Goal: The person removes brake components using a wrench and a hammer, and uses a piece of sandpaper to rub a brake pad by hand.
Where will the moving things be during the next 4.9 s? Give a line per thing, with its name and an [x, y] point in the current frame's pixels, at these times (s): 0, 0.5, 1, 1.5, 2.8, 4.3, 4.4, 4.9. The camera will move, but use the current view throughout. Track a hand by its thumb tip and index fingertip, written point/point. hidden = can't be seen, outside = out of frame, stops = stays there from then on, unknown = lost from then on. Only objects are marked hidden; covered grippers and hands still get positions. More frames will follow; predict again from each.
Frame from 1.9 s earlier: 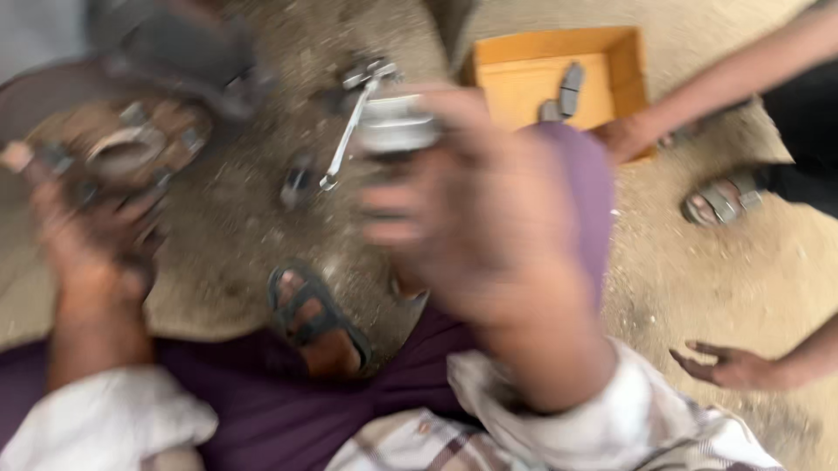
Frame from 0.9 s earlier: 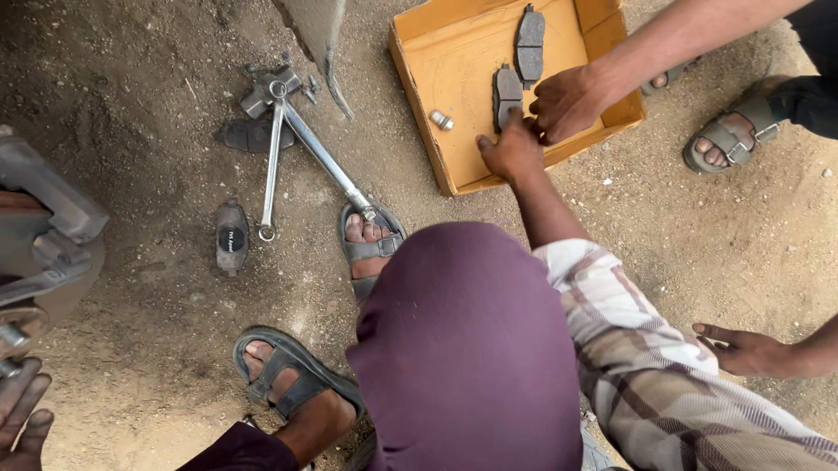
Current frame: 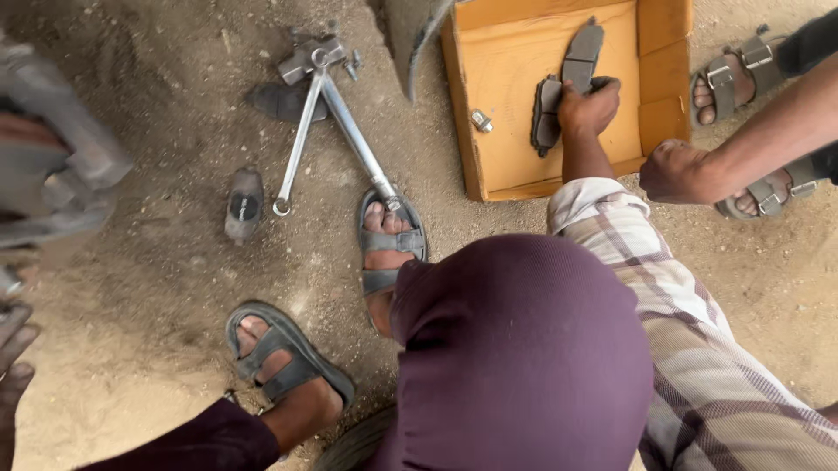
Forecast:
dark brake pad with metal wear clip: [581, 59] [580, 46] hidden outside outside [125, 300] [152, 301] [111, 342]
left hand: [33, 351]/[20, 310] outside outside/[67, 339] outside outside/[184, 352] outside [66, 390]/outside [155, 345]/[101, 318]
right hand: [557, 74]/[596, 74] [607, 60]/[605, 91] unknown

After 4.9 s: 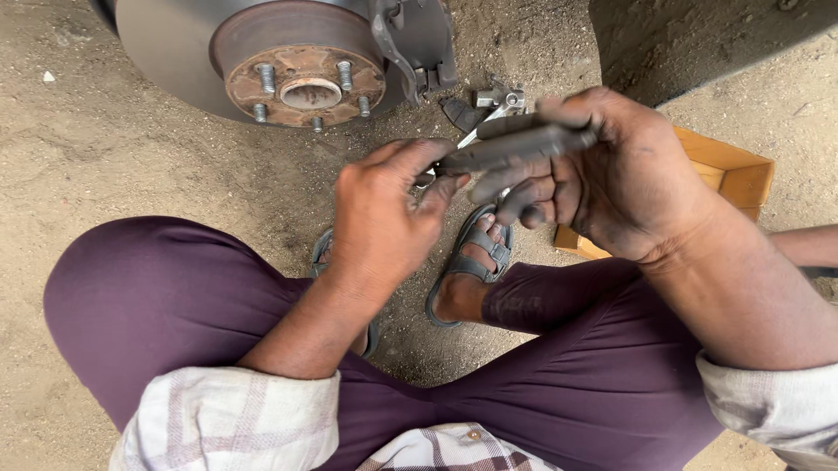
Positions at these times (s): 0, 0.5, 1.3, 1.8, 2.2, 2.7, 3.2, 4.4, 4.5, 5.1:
dark brake pad with metal wear clip: [517, 147] [481, 128] [461, 147] [461, 139] [437, 166] [321, 192] [376, 179] [464, 176] [455, 175] [456, 182]
brake pad with shiny blue-grey shim: [633, 221] [633, 221] [633, 221] [633, 221] [633, 221] [644, 207] [648, 205] outside outside [695, 136]
left hand: [456, 182]/[450, 149] [430, 154]/[414, 107] [453, 159]/[425, 82] [446, 159]/[429, 109] [409, 188]/[399, 152] [312, 208]/[299, 188] [364, 186]/[348, 152] [443, 193]/[434, 154] [438, 193]/[428, 153] [438, 195]/[426, 148]
right hand: [565, 110]/[499, 147] [510, 160]/[525, 122] [468, 193]/[455, 170] [477, 186]/[467, 164] unknown

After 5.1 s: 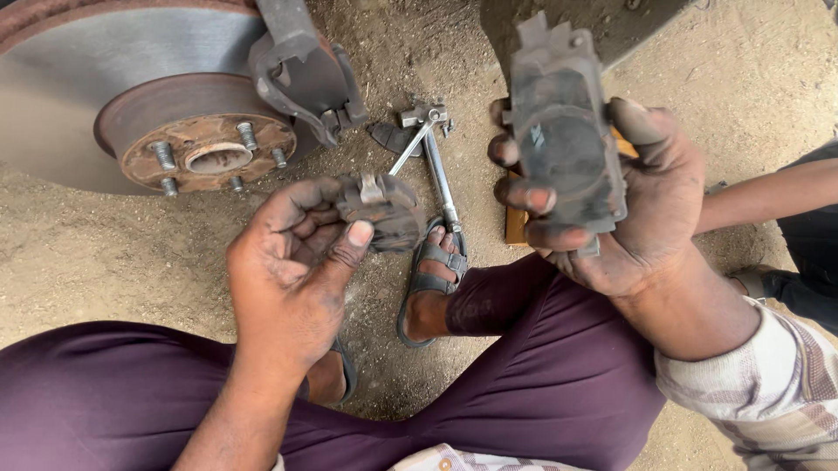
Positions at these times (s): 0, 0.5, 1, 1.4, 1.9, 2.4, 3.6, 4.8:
dark brake pad with metal wear clip: [380, 213] [368, 208] [358, 202] [356, 203] [357, 204] [372, 250] [386, 272] [377, 265]
brake pad with shiny blue-grey shim: [566, 137] [516, 163] [493, 187] [482, 178] [498, 183] [452, 211] [445, 207] [445, 214]
left hand: [365, 230]/[344, 188] [346, 221]/[326, 180] [333, 210]/[315, 172] [331, 211]/[315, 173] [334, 213]/[315, 175] [324, 204]/[323, 185] [367, 219]/[410, 226] [371, 240]/[397, 227]
right hand: [631, 98]/[512, 103] [498, 208]/[488, 130] [498, 202]/[476, 133] [487, 207]/[492, 148] [505, 197]/[510, 153] [485, 176]/[454, 192] [464, 197]/[458, 171] [455, 244]/[460, 182]

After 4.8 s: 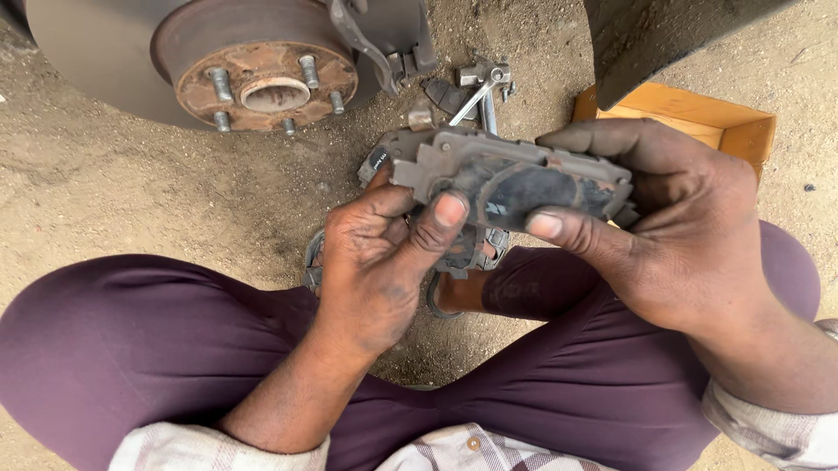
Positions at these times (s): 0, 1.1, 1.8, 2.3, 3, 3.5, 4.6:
dark brake pad with metal wear clip: [445, 235] [438, 176] [428, 193] [424, 237] [395, 219] [399, 186] [390, 228]
brake pad with shiny blue-grey shim: [517, 186] [533, 214] [516, 215] [489, 190] [460, 195] [500, 183] outside
left hand: [446, 206]/[470, 195] [489, 246]/[489, 212] [497, 244]/[489, 216] [441, 198]/[455, 198] [427, 182]/[431, 187] [401, 182]/[333, 108] [394, 179]/[381, 148]
right hand: [538, 223]/[554, 150] [571, 183]/[585, 184] [558, 177]/[526, 197] [524, 237]/[500, 169] [469, 274]/[462, 177] [489, 240]/[505, 153] outside

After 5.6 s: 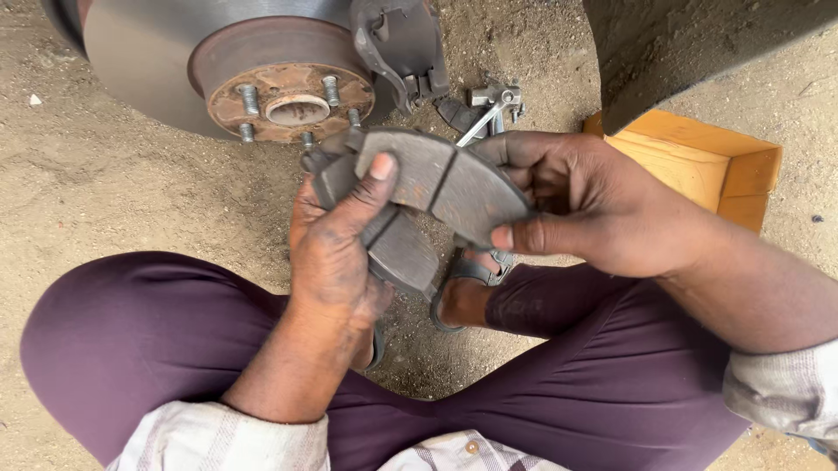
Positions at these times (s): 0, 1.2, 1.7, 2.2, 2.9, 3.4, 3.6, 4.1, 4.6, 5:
dark brake pad with metal wear clip: [377, 229] [328, 198] [398, 260] [393, 267] [387, 264] [329, 222] [328, 210] [409, 252] [436, 260] [329, 222]
brake pad with shiny blue-grey shim: [443, 183] [429, 209] [385, 174] [350, 183] [339, 190] [262, 174] [280, 133] [453, 243] [465, 248] [491, 277]
small metal brake pad clip: hidden hidden hidden [420, 253] [417, 253] [419, 307] [465, 194] [529, 224] [536, 247] [557, 285]
left hand: [380, 165]/[365, 137] [396, 183]/[356, 135] [387, 155]/[387, 157] [359, 163]/[369, 155] [325, 157]/[345, 148] [263, 127]/[274, 116] [330, 163]/[317, 131] [469, 249]/[432, 210] [458, 272]/[435, 217] [452, 274]/[466, 241]
right hand: [498, 251]/[453, 180] [486, 284]/[466, 257] [469, 258]/[450, 207] [439, 277]/[426, 236] [422, 275]/[447, 254] [422, 303]/[455, 281] [477, 215]/[467, 188] [568, 221]/[534, 226] [559, 262]/[541, 240] [579, 302]/[562, 280]

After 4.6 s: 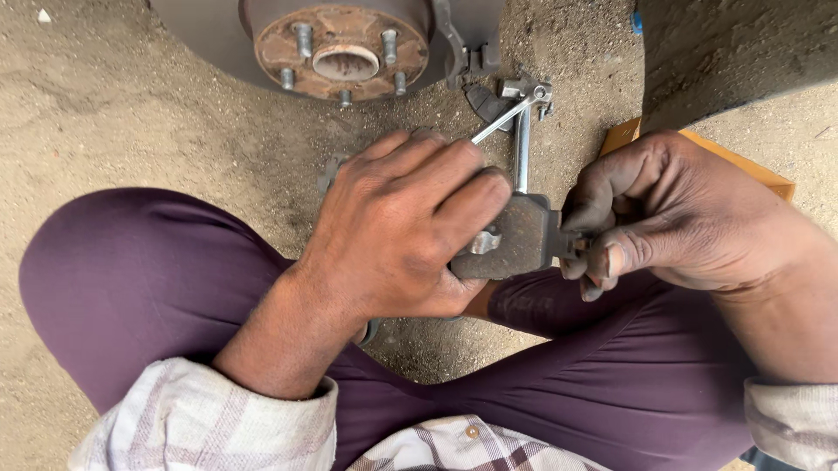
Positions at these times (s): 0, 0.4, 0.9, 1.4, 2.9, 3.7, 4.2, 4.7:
dark brake pad with metal wear clip: [479, 243] [365, 189] [377, 203] [354, 184] [416, 124] [387, 131] [175, 263] [393, 212]
brake pad with shiny blue-grey shim: [508, 235] [524, 270] [533, 295] [520, 243] [520, 136] hidden hidden hidden
small metal brake pad clip: [580, 245] [589, 287] [596, 322] [591, 252] [554, 59] hidden hidden hidden
blue-grey piece of sandpaper: hidden hidden hidden hidden hidden hidden outside [418, 4]
left hand: [496, 259]/[490, 197] [483, 261]/[509, 228] [500, 257]/[518, 245] [489, 239]/[515, 204] [488, 142]/[442, 129] [328, 57]/[360, 53] outside outside/[484, 36]
right hand: [606, 262]/[584, 239] [613, 307]/[593, 282] [625, 337]/[614, 316] [617, 279]/[602, 273] [540, 115]/[553, 67] [507, 140]/[519, 134] unknown

